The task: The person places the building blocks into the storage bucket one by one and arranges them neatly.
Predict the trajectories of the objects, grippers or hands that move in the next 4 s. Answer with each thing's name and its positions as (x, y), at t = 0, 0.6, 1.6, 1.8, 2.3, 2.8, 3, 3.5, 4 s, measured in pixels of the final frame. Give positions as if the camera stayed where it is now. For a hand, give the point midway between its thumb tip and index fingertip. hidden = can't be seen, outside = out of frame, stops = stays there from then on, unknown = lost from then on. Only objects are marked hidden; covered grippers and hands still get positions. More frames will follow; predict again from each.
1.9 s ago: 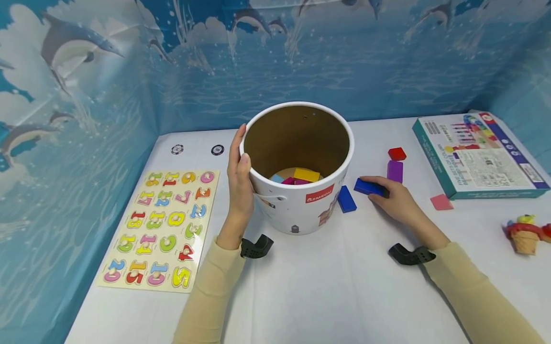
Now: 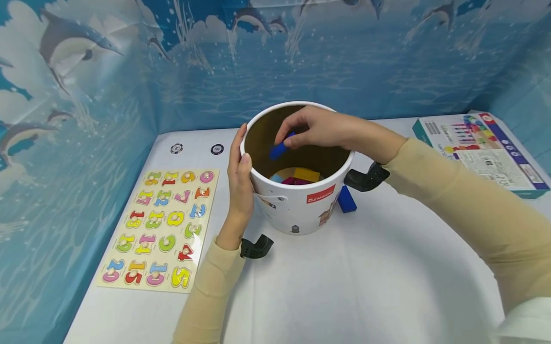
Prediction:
blue rectangular block: (282, 146) (302, 174) stops
blue rectangular block: (347, 200) (347, 200) (346, 201) (347, 203) (367, 222) (324, 122) (299, 107) (285, 146) hidden
right hand: (291, 144) (319, 112) (351, 199) (352, 202) (371, 218) (330, 121) (307, 106) (289, 145) (315, 114)

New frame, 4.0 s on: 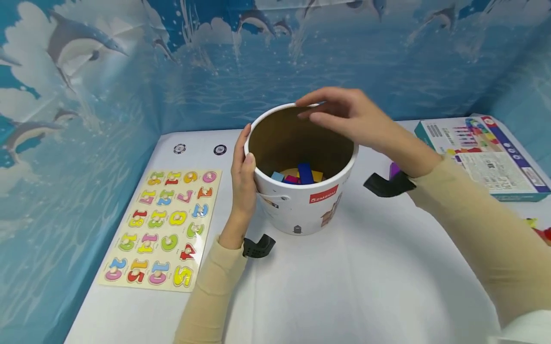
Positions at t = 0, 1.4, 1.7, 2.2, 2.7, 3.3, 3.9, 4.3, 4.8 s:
purple rectangular block: (394, 171) (382, 175) (387, 156) (309, 119) (288, 134) hidden hidden hidden hidden
red cube block: (399, 155) (399, 155) (399, 155) (399, 155) (399, 155) (399, 155) (399, 155) (398, 155) (377, 156)
right hand: (319, 115) (387, 168) (398, 148) (325, 115) (292, 134) (291, 135) (400, 133) (403, 150) (390, 156)

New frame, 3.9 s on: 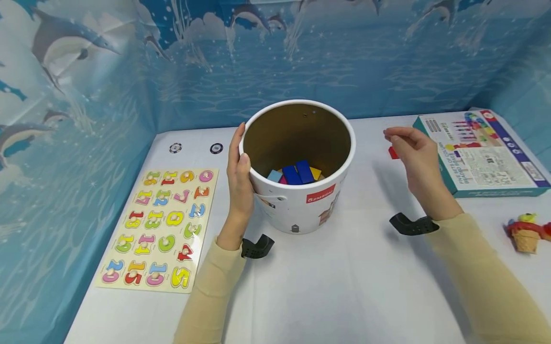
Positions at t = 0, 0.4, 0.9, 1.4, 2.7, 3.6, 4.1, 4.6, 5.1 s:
red cube block: (394, 153) (396, 151) (375, 152) (365, 139) hidden hidden hidden hidden hidden
pink cube block: (443, 200) (443, 200) (443, 200) (443, 200) (443, 200) (443, 200) (436, 198) (418, 200) (413, 201)
right hand: (398, 130) (401, 147) (388, 152) (375, 139) (291, 153) (474, 203) (455, 203) (432, 197) (424, 199)

